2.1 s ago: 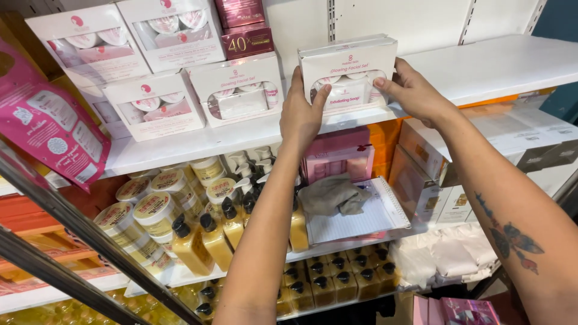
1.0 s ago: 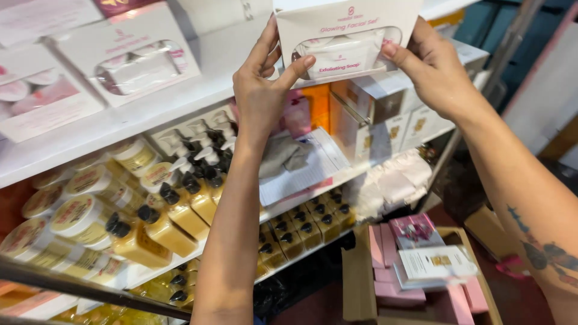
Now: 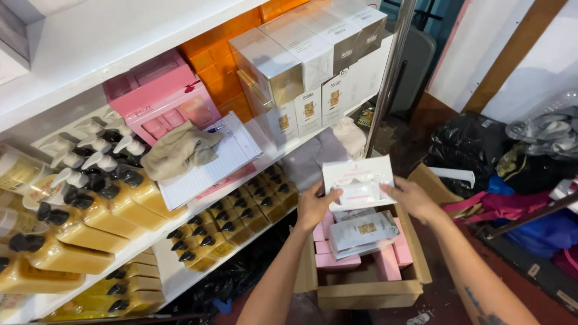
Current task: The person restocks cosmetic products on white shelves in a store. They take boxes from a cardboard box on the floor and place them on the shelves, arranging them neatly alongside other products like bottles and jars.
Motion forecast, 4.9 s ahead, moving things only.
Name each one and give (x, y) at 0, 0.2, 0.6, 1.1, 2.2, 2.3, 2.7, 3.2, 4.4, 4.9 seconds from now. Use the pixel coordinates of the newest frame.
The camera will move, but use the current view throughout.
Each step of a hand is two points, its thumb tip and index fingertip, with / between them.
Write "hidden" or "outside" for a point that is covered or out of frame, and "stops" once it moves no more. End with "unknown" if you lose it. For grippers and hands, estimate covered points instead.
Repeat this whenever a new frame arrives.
white Glowing Facial Set boxes (bundle): (359, 183) (355, 184) (349, 187) (347, 190) (353, 203) stops
white Glowing Facial Set box: (11, 45) (11, 45) (11, 45) (11, 45) (11, 45) (11, 45) (11, 45) (11, 45) outside (7, 8)
left hand: (341, 192)/(328, 179) (340, 192)/(327, 183) (337, 192)/(324, 189) (336, 195)/(319, 192) (299, 156)/(270, 128) (268, 142)/(233, 109) (51, 82)/outside outside outside outside
right hand: (382, 186)/(381, 182) (375, 186)/(374, 185) (366, 185)/(366, 188) (362, 189)/(364, 188) (314, 160)/(320, 123) (290, 149)/(294, 106) (136, 115)/(129, 40) outside outside outside

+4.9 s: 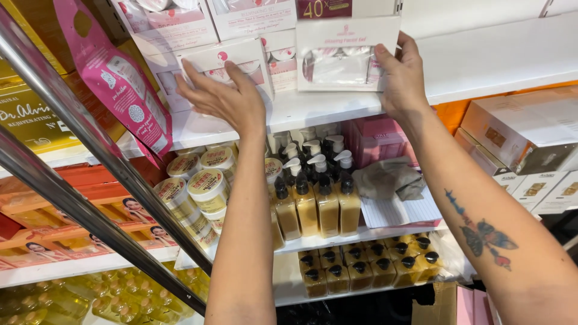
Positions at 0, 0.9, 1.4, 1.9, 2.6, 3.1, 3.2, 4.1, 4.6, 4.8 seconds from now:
white Glowing Facial Set box: (347, 55) outside outside outside outside outside outside hidden hidden hidden
white and pink rejuvenating set box: (226, 72) (240, 88) stops
maroon 40X box: (324, 8) (324, 8) (324, 8) (324, 8) (324, 8) (324, 8) (324, 8) (348, 20) (359, 17) (390, 12)
maroon 40X box: hidden (330, 73) (330, 73) (330, 73) (330, 73) (330, 73) (330, 73) (343, 65) (351, 60) (380, 65)
left hand: (228, 64)/(178, 65) (481, 193)/(480, 174) (524, 301)/(515, 293) (505, 312)/(496, 309) (531, 293)/(516, 267) (518, 191)/(516, 162) (482, 149)/(481, 119) (339, 72)/(320, 36) (335, 68)/(317, 38) (335, 67)/(319, 35)
right hand: (377, 46)/(383, 32) outside outside (573, 318)/(566, 316) (548, 292)/(568, 274) (549, 218)/outside (547, 190)/outside (320, 70)/outside (332, 71)/outside (376, 73)/outside

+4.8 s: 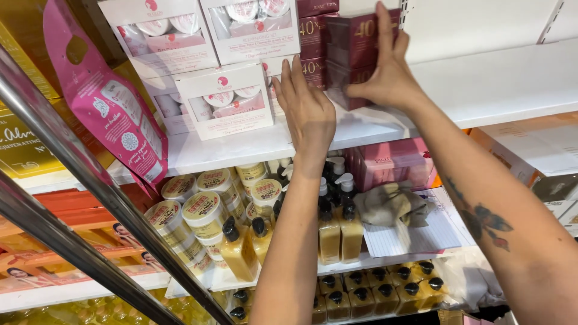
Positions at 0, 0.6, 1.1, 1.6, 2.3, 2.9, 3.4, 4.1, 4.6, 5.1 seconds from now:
maroon 40X box: (361, 38) (478, 16) (496, 20) stops
maroon 40X box: (354, 85) (460, 65) (481, 71) stops
stack of two maroon 40X boxes: (316, 6) (316, 6) (316, 6) outside outside (398, 11) (410, 44) (423, 38) (434, 43) (434, 43)
maroon 40X box: (311, 36) (311, 36) (311, 36) (311, 36) (311, 36) (311, 36) (311, 36) (311, 36) (311, 36) (323, 32)
left hand: (310, 87)/(295, 58) (333, 78)/(322, 45) (346, 57)/(325, 13) (336, 63)/(321, 21) (339, 62)/(323, 22) (341, 63)/(325, 20) (341, 60)/(326, 20) (338, 72)/(327, 34) (343, 69)/(327, 35) (348, 69)/(329, 29)
right hand: (352, 92)/(386, 2) (437, 73)/outside outside outside outside (400, 3)/outside (410, 39)/(436, 17) (382, 81)/(392, 75) (342, 67)/(359, 31) (324, 62)/(331, 28)

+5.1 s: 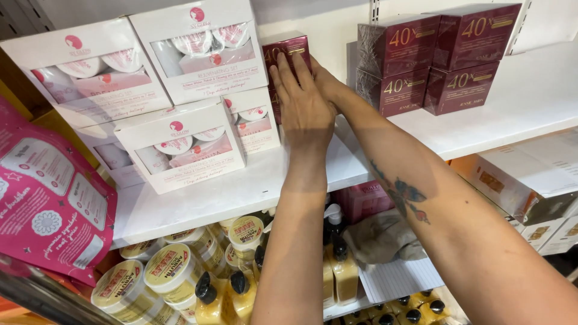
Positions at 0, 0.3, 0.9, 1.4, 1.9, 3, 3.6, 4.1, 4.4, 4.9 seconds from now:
maroon 40X box: (287, 56) (299, 65) (384, 82) (366, 80) (368, 109) outside outside outside outside outside
maroon 40X box: (276, 101) (302, 108) (383, 138) (414, 135) outside outside outside outside outside outside
left hand: (318, 92)/(293, 53) (308, 78)/(291, 44) (375, 82)/(319, 42) (348, 77)/(302, 47) (355, 99)/(317, 65) outside outside outside outside outside
right hand: (294, 82)/(297, 47) (306, 98)/(311, 60) (375, 123)/(378, 79) (403, 124)/(411, 86) outside outside outside outside outside outside

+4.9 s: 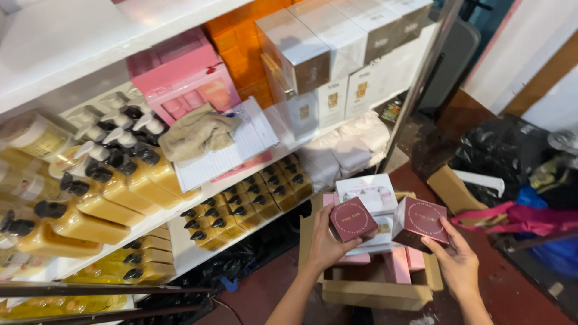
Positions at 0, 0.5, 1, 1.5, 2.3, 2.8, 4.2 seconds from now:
maroon 40X box: (352, 220) (379, 257) (389, 256) (364, 220) (354, 189) (354, 192) (291, 206)
maroon 40X box: (421, 224) (437, 253) (430, 259) (437, 220) (400, 186) (400, 178) (307, 181)
left hand: (359, 241)/(333, 203) (382, 281)/(365, 232) (395, 279)/(375, 232) (377, 239)/(350, 203) (362, 210)/(343, 170) (360, 214)/(338, 171) (306, 227)/(264, 178)
right hand: (427, 241)/(440, 217) (440, 268)/(457, 248) (438, 271)/(449, 252) (451, 238)/(460, 215) (415, 199)/(416, 176) (420, 194)/(422, 170) (305, 213)/(319, 161)

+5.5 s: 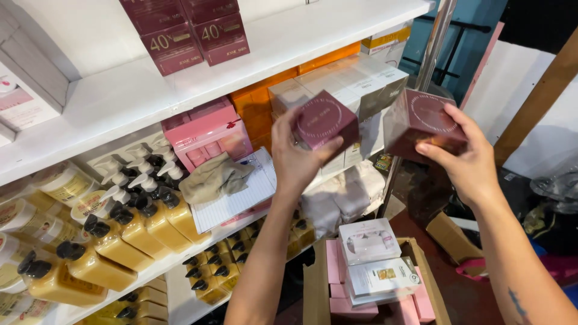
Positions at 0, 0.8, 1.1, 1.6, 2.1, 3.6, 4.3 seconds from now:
maroon 40X box: (210, 7) (210, 7) (210, 7) (210, 7) outside outside (404, 58)
maroon 40X box: (221, 39) (221, 39) (221, 39) (221, 39) (221, 39) (221, 39) (282, 18)
maroon 40X box: (322, 124) (321, 89) (321, 87) (311, 85) stops
maroon 40X box: (424, 125) (363, 77) (359, 74) (347, 71) stops
left hand: (341, 143)/(300, 108) (329, 94)/(304, 75) (330, 94)/(301, 72) (296, 80)/(277, 55) (185, 47)/(143, 14) (232, 44)/(174, 13) (307, 28)/(261, 3)
right hand: (421, 149)/(442, 109) (366, 91)/(366, 56) (362, 90)/(371, 46) (349, 66)/(386, 10) (203, 37)/outside outside (388, 86)/(423, 47)

